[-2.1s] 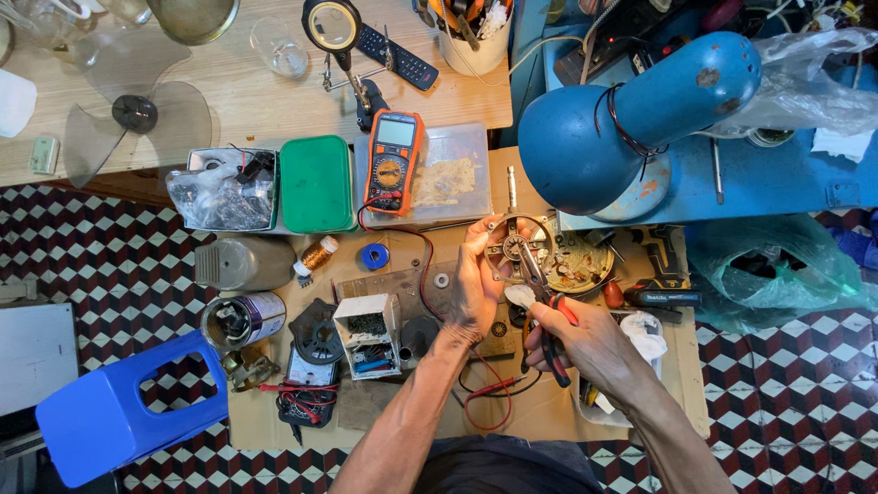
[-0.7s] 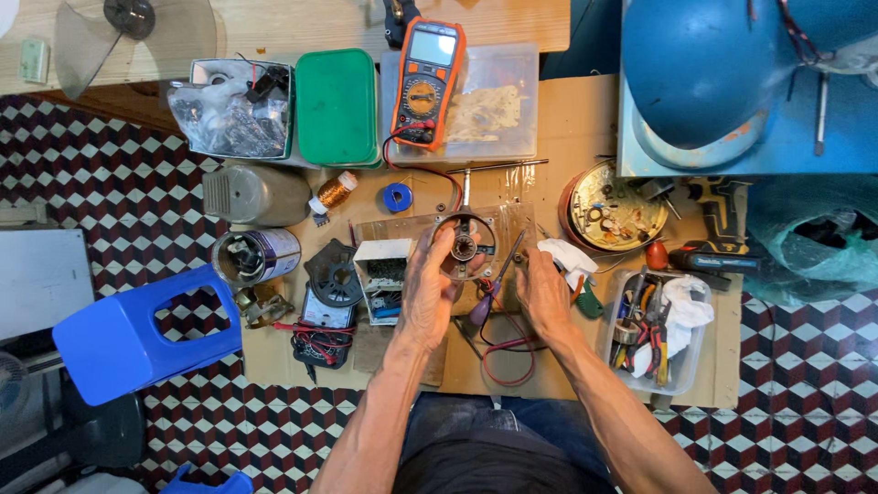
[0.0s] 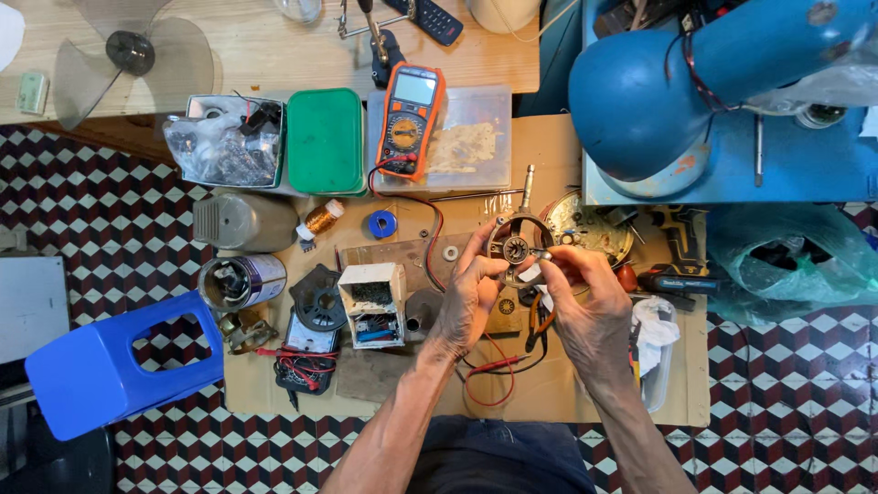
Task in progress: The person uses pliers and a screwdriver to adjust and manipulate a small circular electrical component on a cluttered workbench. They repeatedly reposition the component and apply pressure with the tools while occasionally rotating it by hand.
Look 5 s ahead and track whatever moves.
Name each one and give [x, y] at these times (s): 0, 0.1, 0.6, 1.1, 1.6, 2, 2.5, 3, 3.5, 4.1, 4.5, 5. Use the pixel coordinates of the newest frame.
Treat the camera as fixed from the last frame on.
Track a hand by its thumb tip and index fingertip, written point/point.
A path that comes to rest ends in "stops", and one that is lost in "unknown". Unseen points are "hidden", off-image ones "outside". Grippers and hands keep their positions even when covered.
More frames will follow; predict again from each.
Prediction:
round metal motor housing with shaft: [517, 250] [528, 243] [567, 236] [565, 236] [553, 244] [530, 237] [536, 243] [525, 248] [476, 283] [454, 280] [464, 294] [495, 313]
small metal bushing: [540, 254] [549, 250] [562, 242] [558, 241] [547, 240] [576, 231] hidden hidden hidden [519, 286] [500, 289] hidden
left hand: [499, 265]/[507, 220] [510, 261]/[518, 214] [548, 266]/[559, 205] [547, 269]/[556, 207] [530, 264]/[535, 220] [500, 241]/[527, 212] [527, 245]/[532, 217] [524, 252]/[523, 224] [476, 288]/[472, 274] [444, 289]/[441, 266] [449, 306]/[456, 281] [470, 313]/[492, 295]
right hand: [546, 270]/[556, 253] [551, 262]/[561, 245] [562, 256]/[572, 239] [559, 253]/[568, 240] [547, 256]/[561, 232] [580, 256]/[584, 234] [561, 261]/[566, 236] [551, 265]/[554, 239] [482, 307]/[483, 279] [512, 285]/[520, 273] [497, 292]/[509, 271] [609, 335]/[632, 333]

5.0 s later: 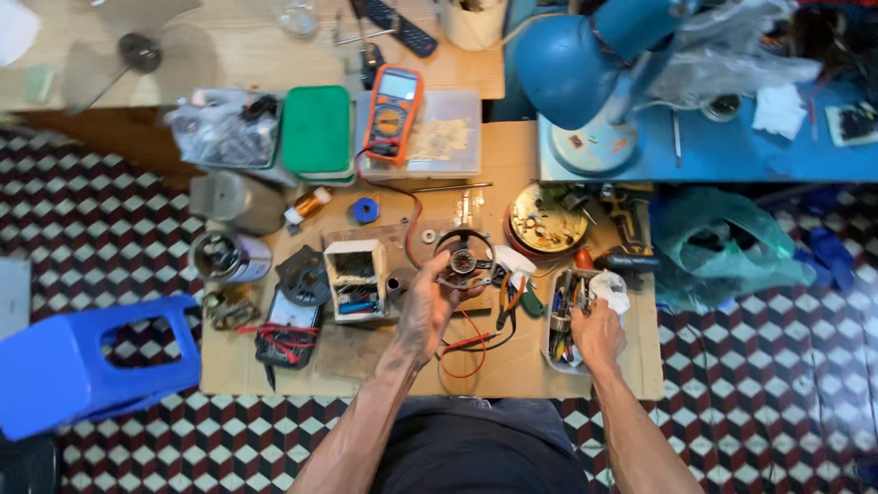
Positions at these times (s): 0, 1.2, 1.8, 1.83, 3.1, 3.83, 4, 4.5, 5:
round metal motor housing with shaft: [464, 259] [502, 194] [507, 188] [507, 188] [509, 199] stops
red and black handled pliers: [586, 302] [544, 232] [536, 223] [537, 223] [540, 230] stops
left hand: [442, 257]/[461, 246] [465, 171]/[488, 169] [469, 164]/[488, 160] [469, 164]/[489, 160] [489, 175]/[505, 170] [498, 179]/[512, 176] [493, 170]/[507, 168] [468, 172]/[502, 179] [470, 170]/[505, 180]
right hand: [567, 300]/[586, 298] [538, 246]/[539, 265] [529, 230]/[536, 251] [529, 230]/[536, 251] [533, 236]/[547, 260] [539, 239]/[549, 264] [542, 239]/[549, 259] [539, 240]/[543, 264] [537, 236]/[542, 262]

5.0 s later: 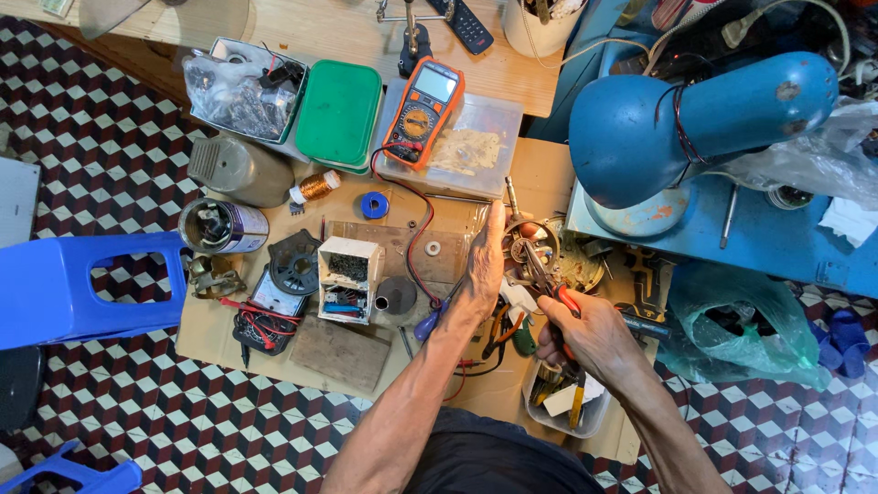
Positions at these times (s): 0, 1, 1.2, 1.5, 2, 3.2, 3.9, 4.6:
left hand: [491, 207]/[527, 222] [517, 220]/[534, 231] [521, 222]/[535, 237] [516, 224]/[533, 236] [506, 218]/[528, 228] [502, 221]/[518, 218] [512, 234]/[517, 228] [502, 227]/[509, 231]
right hand: [546, 298]/[545, 325] [545, 304]/[558, 341] [549, 305]/[560, 342] [548, 305]/[562, 340] [551, 307]/[546, 335] [542, 297]/[533, 322] [542, 295]/[548, 330] [544, 298]/[542, 330]

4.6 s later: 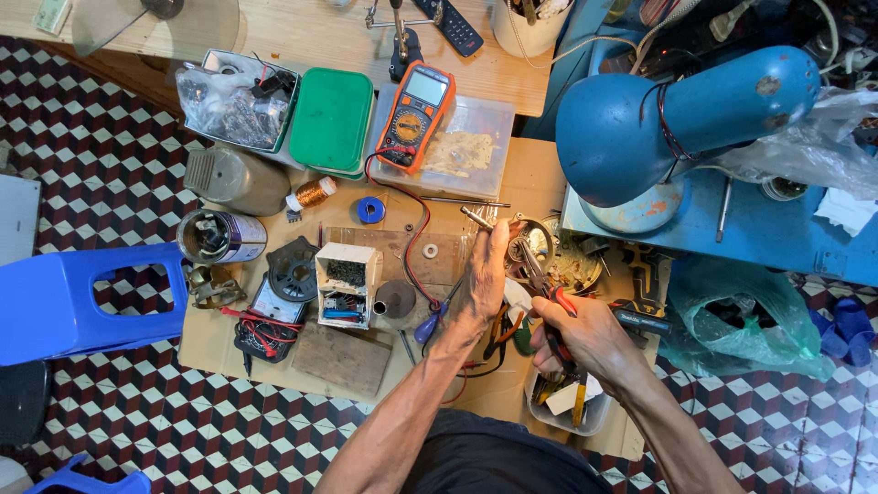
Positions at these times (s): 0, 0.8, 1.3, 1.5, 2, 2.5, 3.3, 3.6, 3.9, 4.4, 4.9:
round metal motor housing with shaft: [523, 247] [526, 249] [525, 250] [525, 252] [524, 254] [526, 236] [525, 223] [522, 222] [524, 226] [533, 236] [531, 246]
left hand: [497, 228]/[505, 231] [505, 228]/[516, 227] [512, 235]/[518, 229] [517, 238]/[524, 232] [517, 242]/[524, 232] [493, 223]/[510, 223] [489, 218]/[507, 215] [483, 215]/[507, 212] [486, 219]/[506, 212] [514, 243]/[509, 220] [502, 309]/[494, 230]
right hand: [540, 298]/[539, 330] [544, 299]/[541, 328] [543, 299]/[551, 333] [546, 300]/[558, 336] [547, 302]/[550, 330] [557, 299]/[545, 330] [555, 282]/[535, 305] [557, 287]/[537, 309] [558, 292]/[538, 315] [545, 288]/[526, 306] [554, 298]/[550, 333]

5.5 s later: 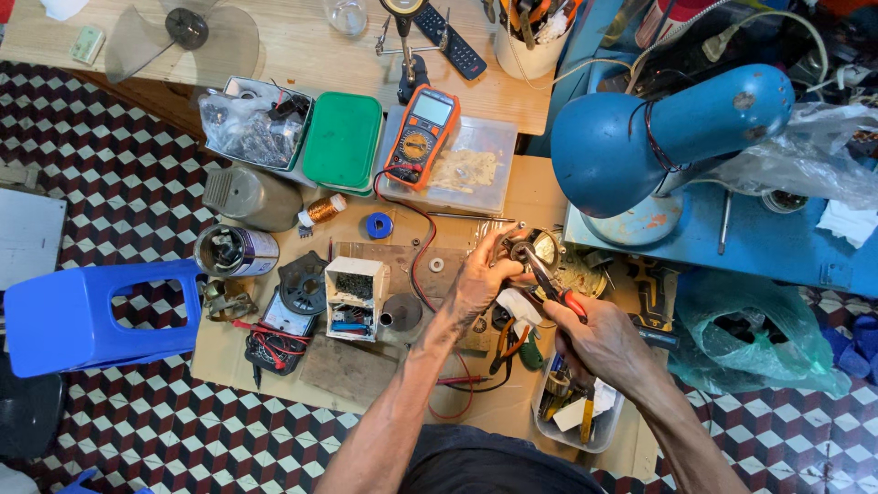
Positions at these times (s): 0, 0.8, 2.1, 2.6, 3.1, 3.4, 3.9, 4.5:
left hand: [517, 258]/[522, 221] [526, 261]/[524, 238] [529, 263]/[522, 239] [522, 266]/[517, 242] [528, 269]/[524, 248] [530, 269]/[524, 246] [525, 275]/[532, 235] [530, 268]/[522, 240]

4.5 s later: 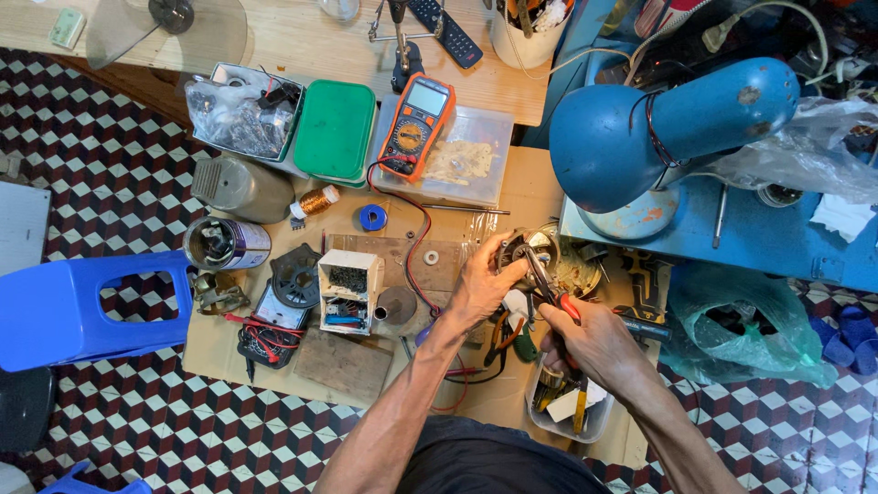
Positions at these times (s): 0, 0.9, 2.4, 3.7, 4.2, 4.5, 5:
red and black handled pliers: [557, 305] [554, 304] [558, 303] [614, 339] [553, 307] [545, 297] [541, 295]
left hand: [525, 262]/[518, 233] [521, 266]/[515, 239] [517, 267]/[513, 241] [480, 241]/[510, 246] [486, 233]/[511, 226] [494, 232]/[520, 226] [495, 234]/[503, 229]
right hand: [546, 306]/[548, 336] [543, 306]/[547, 337] [543, 305]/[550, 339] [615, 345]/[594, 352] [545, 304]/[533, 327] [536, 298]/[527, 322] [533, 293]/[521, 313]

